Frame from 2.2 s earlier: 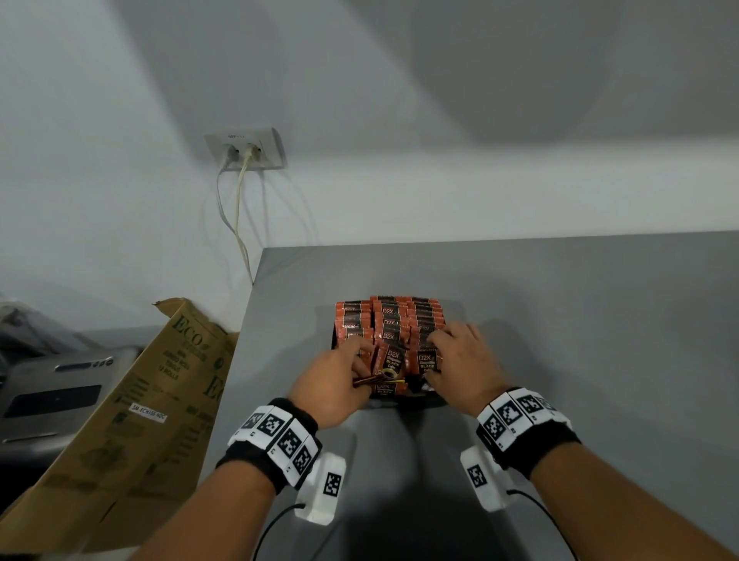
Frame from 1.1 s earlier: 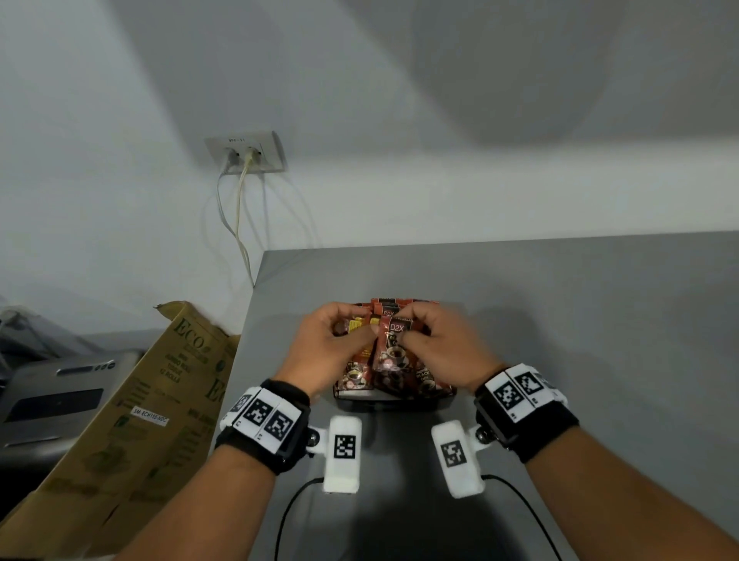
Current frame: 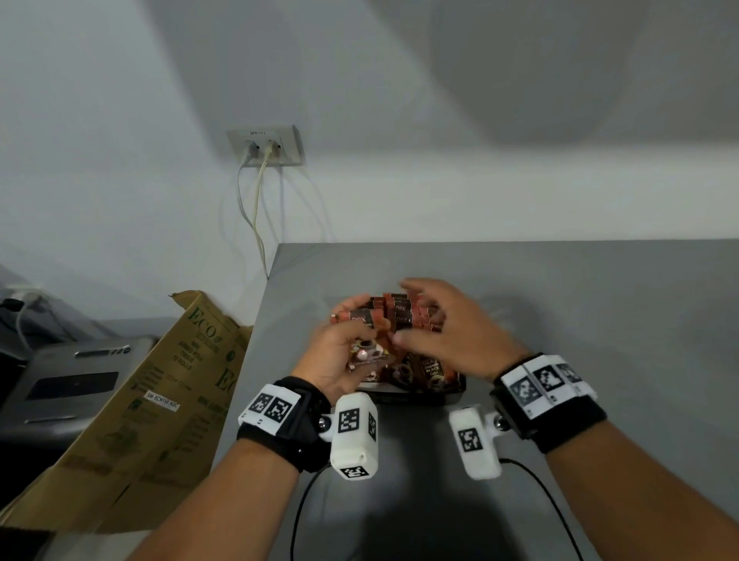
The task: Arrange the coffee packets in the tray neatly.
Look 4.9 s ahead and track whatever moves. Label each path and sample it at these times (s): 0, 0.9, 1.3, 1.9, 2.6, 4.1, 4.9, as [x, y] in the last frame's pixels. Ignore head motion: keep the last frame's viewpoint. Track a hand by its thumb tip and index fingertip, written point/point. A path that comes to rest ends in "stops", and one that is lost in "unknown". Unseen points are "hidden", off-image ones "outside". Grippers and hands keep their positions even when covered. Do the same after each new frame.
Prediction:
bunch of red coffee packets: [365, 339] [358, 348] [349, 346] [353, 349] [356, 351] [387, 341] [372, 332]
red and black coffee packet: hidden hidden hidden hidden [436, 364] hidden [424, 344]
left hand: [381, 339]/[380, 302] [362, 344]/[366, 312] [355, 348]/[360, 315] [357, 352]/[362, 320] [362, 353]/[367, 320] [392, 342]/[391, 311] [373, 331]/[356, 299]
right hand: [394, 347]/[397, 287] [417, 364]/[418, 333] [405, 364]/[402, 335] [404, 371]/[400, 339] [437, 377]/[438, 355] [412, 330]/[406, 315] [422, 341]/[421, 325]

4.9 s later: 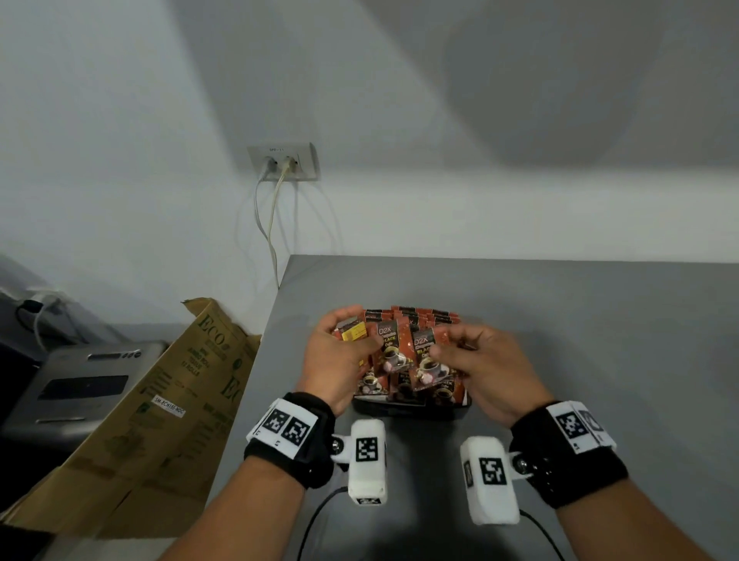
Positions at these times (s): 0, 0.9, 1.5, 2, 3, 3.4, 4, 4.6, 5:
bunch of red coffee packets: [379, 344] [384, 360] [384, 370] [388, 351] [389, 365] [383, 358] [385, 368] [386, 359] [380, 352]
red and black coffee packet: [430, 356] [442, 349] [442, 365] [430, 361] [454, 347] [440, 348] [440, 354] [436, 346] [430, 358]
left hand: [380, 343]/[365, 310] [379, 349]/[384, 327] [380, 323]/[408, 348] [396, 359]/[389, 328] [387, 366]/[390, 344] [396, 365]/[398, 336] [387, 337]/[409, 358] [390, 354]/[394, 335] [381, 347]/[384, 342]
right hand: [429, 353]/[427, 338] [439, 342]/[432, 328] [440, 341]/[439, 333] [430, 353]/[423, 339] [453, 339]/[442, 323] [442, 339]/[428, 324] [438, 343]/[429, 328] [436, 341]/[426, 325] [428, 352]/[420, 335]

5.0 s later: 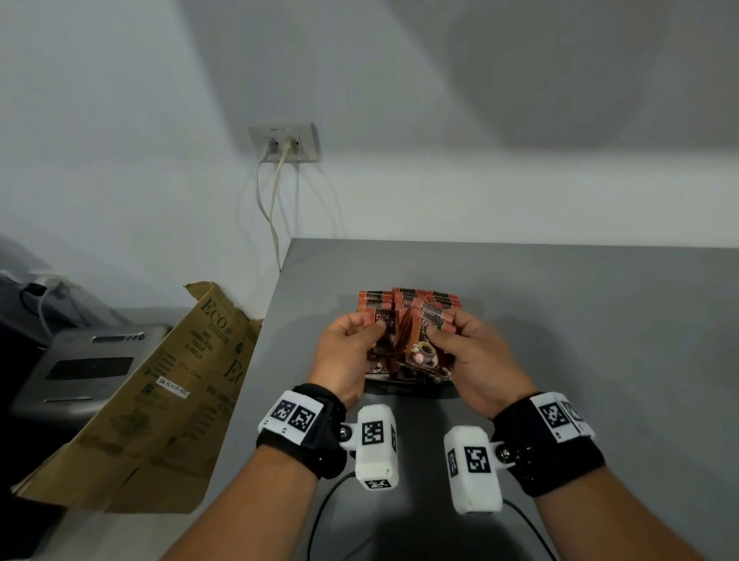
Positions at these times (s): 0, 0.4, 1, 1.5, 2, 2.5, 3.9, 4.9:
bunch of red coffee packets: [380, 331] [398, 341] [392, 352] [369, 312] [322, 319] [331, 330] [333, 337] [361, 330]
left hand: [381, 326]/[384, 321] [410, 325]/[423, 318] [403, 342]/[417, 330] [395, 325]/[385, 284] [338, 315]/[337, 303] [345, 337]/[348, 319] [348, 334]/[349, 325] [380, 344]/[376, 322]
right hand: [426, 331]/[419, 314] [396, 329]/[396, 305] [388, 385]/[370, 308] [394, 302]/[382, 286] [402, 340]/[389, 339] [392, 341]/[381, 336] [400, 353]/[393, 344] [385, 320]/[379, 311]

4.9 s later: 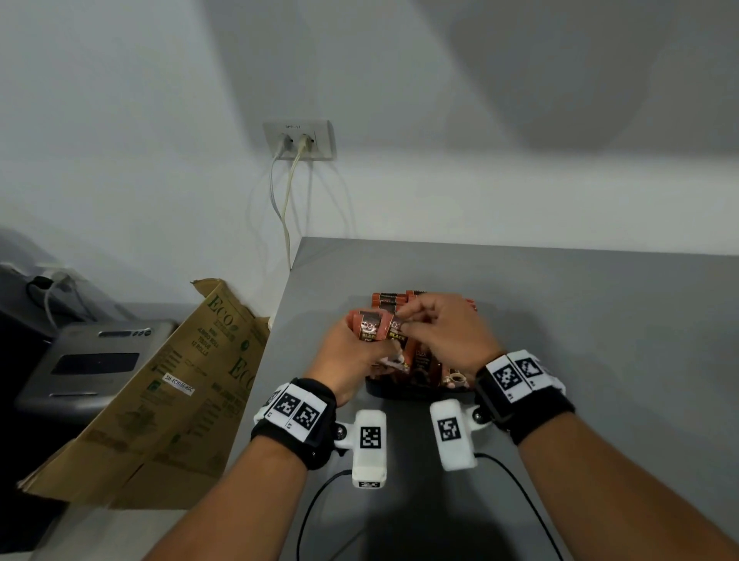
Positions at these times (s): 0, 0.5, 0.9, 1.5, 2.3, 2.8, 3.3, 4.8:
bunch of red coffee packets: [376, 334] [356, 340] [360, 347] [362, 336] [396, 342] [386, 346] [389, 350] [397, 342]
red and black coffee packet: hidden hidden hidden [442, 331] [456, 351] [464, 362] [458, 368] [472, 352]
left hand: [396, 348]/[392, 326] [373, 338]/[376, 332] [368, 356]/[378, 338] [376, 343]/[380, 328] [417, 361]/[415, 334] [400, 349]/[413, 343] [401, 351]/[412, 344] [416, 348]/[414, 328]
right hand: [402, 325]/[396, 315] [436, 354]/[425, 351] [434, 361]/[422, 347] [451, 328]/[445, 320] [418, 340]/[415, 327] [485, 355]/[480, 348] [474, 368]/[473, 367] [484, 343]/[474, 336]

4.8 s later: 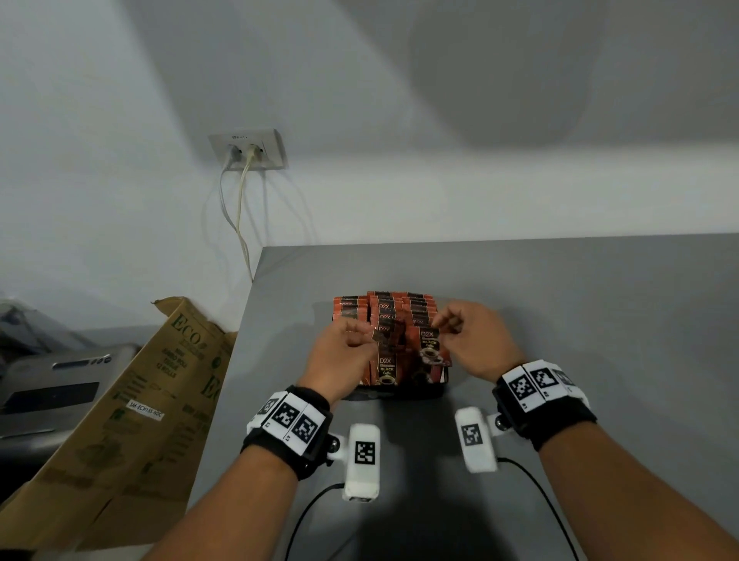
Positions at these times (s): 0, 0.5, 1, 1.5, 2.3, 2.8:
bunch of red coffee packets: [358, 344] [352, 351] [352, 356] hidden hidden [350, 367]
red and black coffee packet: [432, 346] [423, 353] [418, 363] hidden hidden [421, 368]
left hand: [377, 347]/[373, 328] [359, 357]/[363, 346] [353, 368]/[366, 350] [375, 338]/[365, 303] [382, 334]/[377, 302] [350, 326]/[336, 304]
right hand: [443, 336]/[432, 330] [424, 364]/[418, 344] [427, 361]/[416, 349] [408, 333]/[417, 300] [403, 328]/[413, 295] [423, 318]/[430, 307]

